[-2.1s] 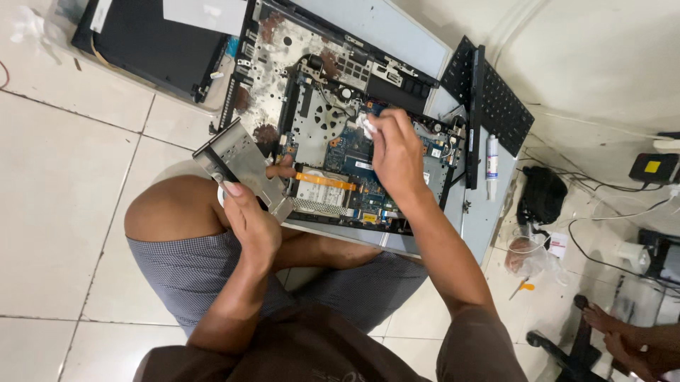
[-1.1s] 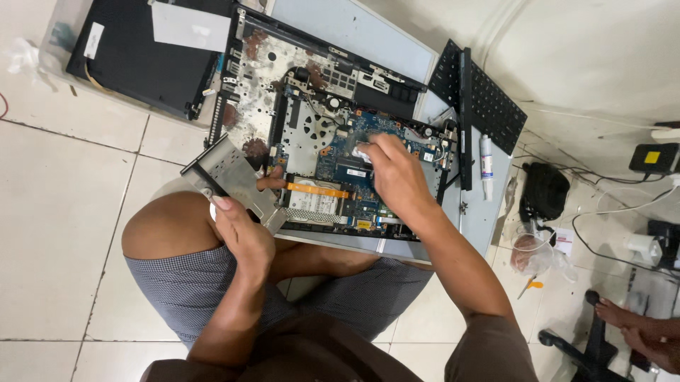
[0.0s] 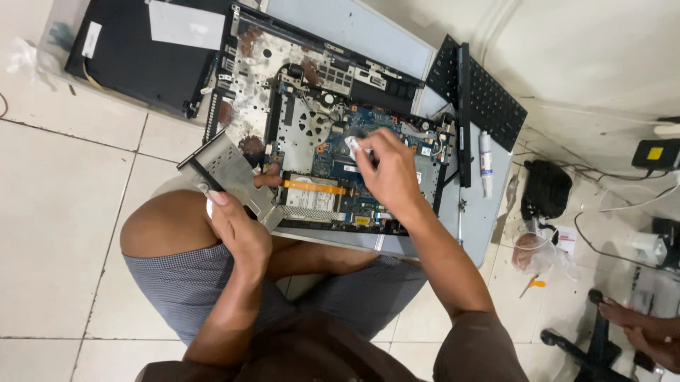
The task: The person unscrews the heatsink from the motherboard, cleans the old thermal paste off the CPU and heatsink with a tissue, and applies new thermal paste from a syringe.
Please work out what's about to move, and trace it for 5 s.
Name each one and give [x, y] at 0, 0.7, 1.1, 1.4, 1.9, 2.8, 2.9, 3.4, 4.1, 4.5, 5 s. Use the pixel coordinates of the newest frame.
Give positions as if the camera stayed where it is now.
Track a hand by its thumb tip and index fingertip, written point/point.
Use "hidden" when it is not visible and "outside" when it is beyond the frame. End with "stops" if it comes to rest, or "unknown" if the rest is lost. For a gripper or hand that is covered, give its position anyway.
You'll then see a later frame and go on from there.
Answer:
perforated metal heatsink plate: [228, 178] [230, 179] [230, 181] [236, 172] [359, 96] [344, 82] stops
crumpled white tissue: [354, 146] [359, 126] [358, 137] [398, 125] [431, 148] [425, 141] [425, 141] [425, 141] hidden hidden hidden
left hand: [221, 193]/[257, 181] [231, 195]/[259, 175] [221, 203]/[246, 181] [240, 188]/[267, 166] [314, 96]/[346, 79] [310, 81]/[328, 70] [313, 83]/[327, 69] [307, 94]/[324, 75] stops
right hand: [360, 153]/[359, 151] [363, 141]/[361, 141] [362, 142]/[363, 149] [402, 133]/[401, 128] [445, 158]/[440, 143] [354, 178]/[373, 176] [353, 177]/[372, 175] [349, 174]/[371, 173] [401, 106]/[388, 129] [410, 93]/[402, 121] [409, 90]/[399, 118]

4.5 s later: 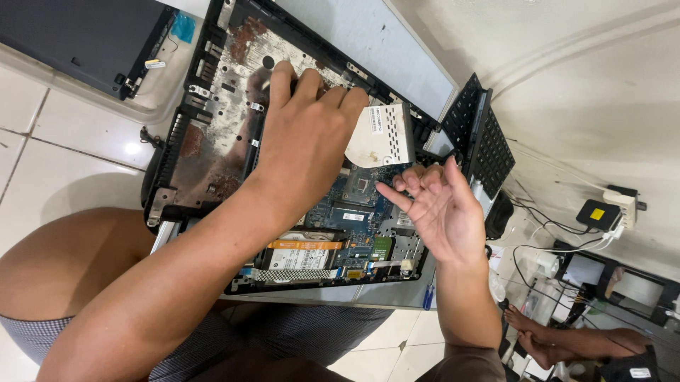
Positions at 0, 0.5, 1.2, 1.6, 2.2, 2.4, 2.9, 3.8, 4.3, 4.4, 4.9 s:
perforated metal heatsink plate: [375, 135] [375, 135] [374, 133] [374, 134] [387, 154] [387, 174] [384, 172] [370, 148] [371, 141] stops
crumpled white tissue: hidden hidden hidden hidden hidden hidden [447, 211] [386, 193] [399, 188] [400, 191] [370, 189]
left hand: [317, 134]/[347, 118] [320, 134]/[346, 116] [318, 139]/[346, 115] [320, 137]/[347, 114] [333, 141]/[376, 123] [319, 160]/[377, 148] [344, 156]/[373, 154] [319, 133]/[348, 125] [321, 137]/[351, 118] stops
right hand: [453, 165]/[438, 200] [452, 161]/[436, 196] [455, 160]/[441, 201] [472, 175]/[429, 214] [473, 168]/[436, 193] [471, 168]/[436, 196] [434, 215]/[445, 195] [376, 216]/[395, 195] [392, 198]/[402, 183] [396, 200]/[403, 186] [372, 198]/[371, 188]

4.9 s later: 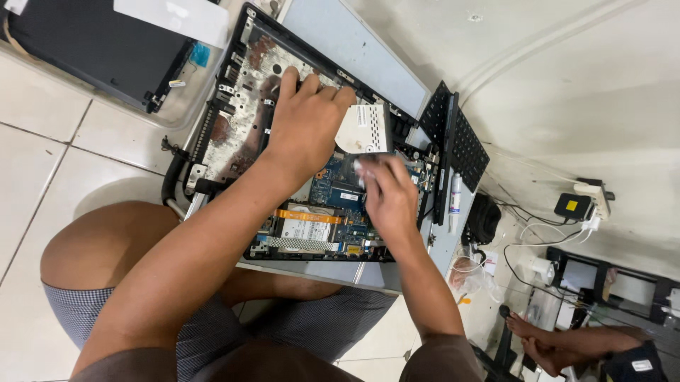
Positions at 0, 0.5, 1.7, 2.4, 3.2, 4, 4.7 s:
crumpled white tissue: [361, 170] [359, 177] [368, 210] [388, 203] [416, 179] [392, 195] [380, 178]
right hand: [363, 175]/[362, 167] [366, 170]/[357, 165] [371, 212]/[374, 178] [393, 202]/[378, 196] [419, 161]/[400, 175] [399, 176]/[377, 189] [376, 193]/[377, 169]

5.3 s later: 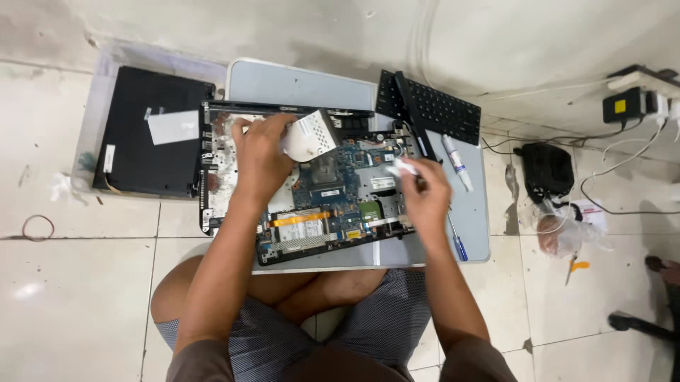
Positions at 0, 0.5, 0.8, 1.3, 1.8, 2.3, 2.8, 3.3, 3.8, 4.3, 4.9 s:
perforated metal heatsink plate: [308, 137] [259, 172] [235, 218] [222, 216] [215, 218] [277, 218] [278, 222] [201, 215] [181, 221] stops
crumpled white tissue: [402, 169] [468, 205] [466, 194] [460, 200] [460, 200] [460, 200] [460, 200] [460, 200] [460, 200] [460, 200] hidden
white thermal paste syringe: [457, 162] [457, 162] [457, 162] [461, 161] [467, 157] [367, 223] [351, 241] [371, 187] [379, 171] stops
left hand: [279, 156]/[296, 128] [275, 207]/[263, 179] [211, 231]/[267, 225] [191, 228]/[255, 212] [182, 229]/[250, 221] [325, 231]/[312, 210] [348, 234]/[312, 210] [242, 212]/[260, 209] [193, 229]/[219, 205] [202, 230]/[220, 207] [207, 229]/[223, 207]
right hand: [407, 178]/[405, 167] [475, 218]/[470, 202] [466, 184]/[479, 166] [464, 181]/[469, 173] [476, 168]/[481, 156] [376, 249]/[378, 225] [369, 314]/[351, 257] [419, 207]/[376, 186] [431, 169]/[389, 163] [428, 161]/[388, 156] [428, 158]/[386, 156]

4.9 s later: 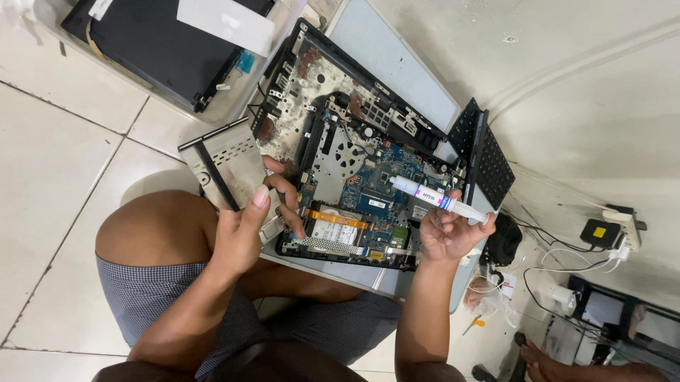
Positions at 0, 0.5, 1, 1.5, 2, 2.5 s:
white thermal paste syringe: [437, 198] [437, 199] [435, 199] [440, 203] [449, 206] [510, 231]
left hand: [261, 199]/[281, 173] [261, 198]/[281, 172] [260, 199]/[285, 178] [262, 201]/[282, 175] [261, 200]/[282, 175] [239, 199]/[280, 169]
right hand: [496, 223]/[458, 197] [495, 222]/[455, 198] [493, 222]/[451, 200] [498, 227]/[458, 203] [507, 231]/[470, 206] [561, 291]/[538, 246]

